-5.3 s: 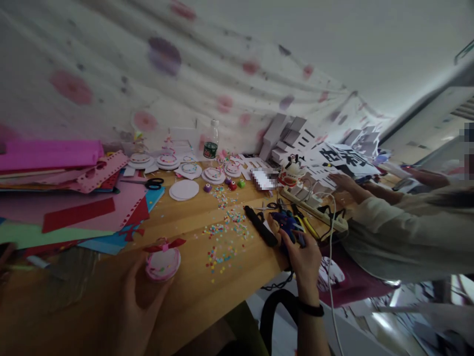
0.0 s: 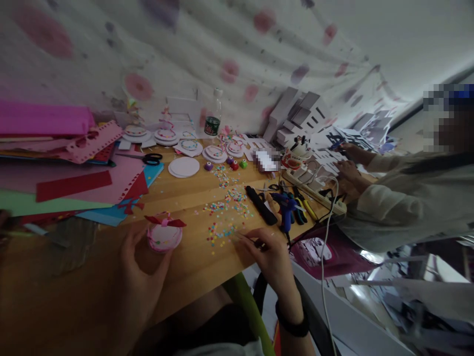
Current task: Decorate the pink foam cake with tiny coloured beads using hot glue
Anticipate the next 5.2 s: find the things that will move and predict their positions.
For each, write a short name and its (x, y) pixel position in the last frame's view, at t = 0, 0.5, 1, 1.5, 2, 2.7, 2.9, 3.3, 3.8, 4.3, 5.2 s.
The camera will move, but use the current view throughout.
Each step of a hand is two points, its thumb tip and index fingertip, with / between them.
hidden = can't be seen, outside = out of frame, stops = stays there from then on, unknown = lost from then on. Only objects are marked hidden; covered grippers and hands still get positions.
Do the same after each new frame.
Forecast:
blue metal tweezers: (249, 238) (233, 241) (232, 238) (233, 236) (224, 248) (209, 266) (209, 268) (207, 273) (204, 272) (204, 267) (199, 242)
left hand: (171, 246)/(140, 225) (173, 245)/(148, 228) (171, 248)/(144, 229) (170, 248)/(144, 229) (189, 277)/(184, 265) (189, 260)/(190, 256) (179, 258)/(178, 254) (179, 262)/(180, 255) (180, 262)/(181, 254) (181, 263)/(183, 258) (160, 252)/(150, 252)
right hand: (242, 236)/(244, 242) (223, 239)/(225, 245) (225, 237)/(227, 243) (229, 235)/(230, 241) (213, 247)/(222, 256) (199, 268)/(206, 274) (198, 269)/(205, 276) (193, 273)/(198, 280) (192, 270)/(196, 279) (195, 265)/(199, 275) (192, 241)/(197, 249)

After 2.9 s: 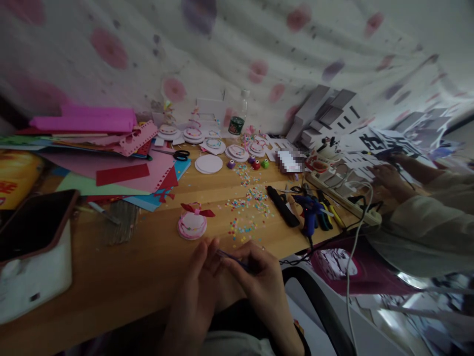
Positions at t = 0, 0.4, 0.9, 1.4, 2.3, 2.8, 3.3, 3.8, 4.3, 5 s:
blue metal tweezers: (233, 258) (233, 262) (230, 260) (230, 256) (224, 234) (219, 230) (219, 229) (220, 229) stops
left hand: (207, 245)/(205, 242) (210, 248)/(209, 242) (211, 248)/(210, 242) (212, 249)/(212, 245) (192, 237)/(181, 237) (183, 225)/(181, 226) stops
right hand: (224, 258)/(230, 265) (220, 259)/(225, 267) (220, 257)/(223, 266) (222, 253)/(225, 263) (218, 232)/(221, 240) (213, 229)/(218, 236) stops

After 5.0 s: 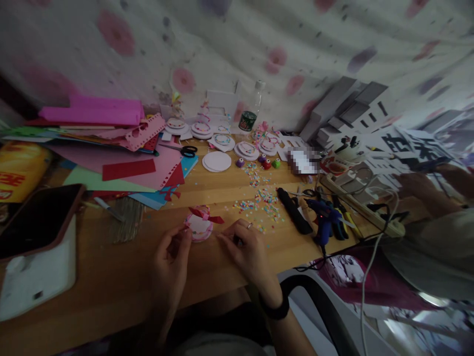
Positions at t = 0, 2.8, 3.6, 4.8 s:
pink foam cake with red bow: (199, 224) (210, 207) stops
blue metal tweezers: (229, 237) (291, 234) (290, 238) (290, 238)
blue hot glue gun: (324, 217) (324, 217) (351, 219) (249, 222)
left hand: (192, 229)/(187, 228) (210, 218)/(190, 184) (206, 218)/(201, 193) (206, 219)/(200, 194)
right hand: (220, 232)/(223, 242) (293, 226)/(291, 227) (336, 214)/(329, 221) (244, 218)/(240, 228)

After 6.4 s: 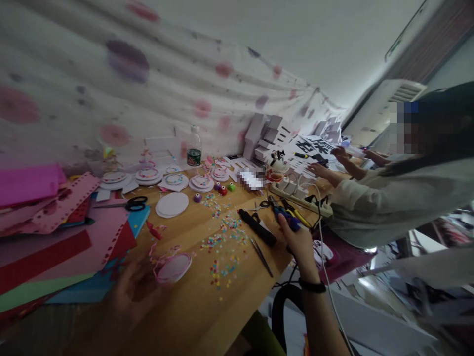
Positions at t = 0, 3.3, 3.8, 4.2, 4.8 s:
blue metal tweezers: (261, 257) (227, 269) (229, 275) (233, 294) (243, 289)
right hand: (277, 215)/(280, 229) (220, 269)/(224, 274) (223, 277)/(227, 279) (223, 297)/(224, 299) (236, 287)/(232, 295)

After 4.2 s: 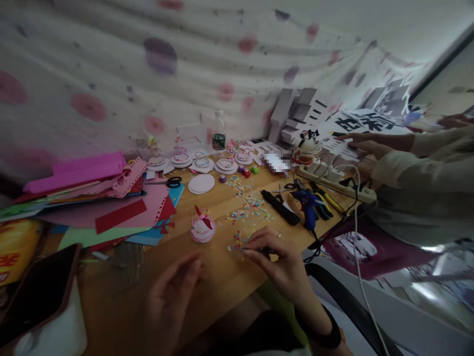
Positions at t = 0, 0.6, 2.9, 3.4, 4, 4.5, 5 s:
pink foam cake with red bow: (203, 227) (203, 227) (203, 227) (203, 229) (204, 238) stops
blue metal tweezers: (253, 250) (263, 252) (261, 244) (251, 241) (225, 237) stops
left hand: (199, 259)/(197, 254) (237, 247)/(239, 247) (207, 254)/(187, 239) (212, 239)/(198, 210) (213, 248)/(205, 220) (214, 249)/(204, 218) (213, 249)/(205, 222)
right hand: (245, 251)/(246, 253) (256, 249)/(253, 254) (259, 243)/(259, 253) (247, 239)/(248, 246) (223, 238)/(221, 242) (220, 238)/(218, 241) (219, 235)/(218, 241)

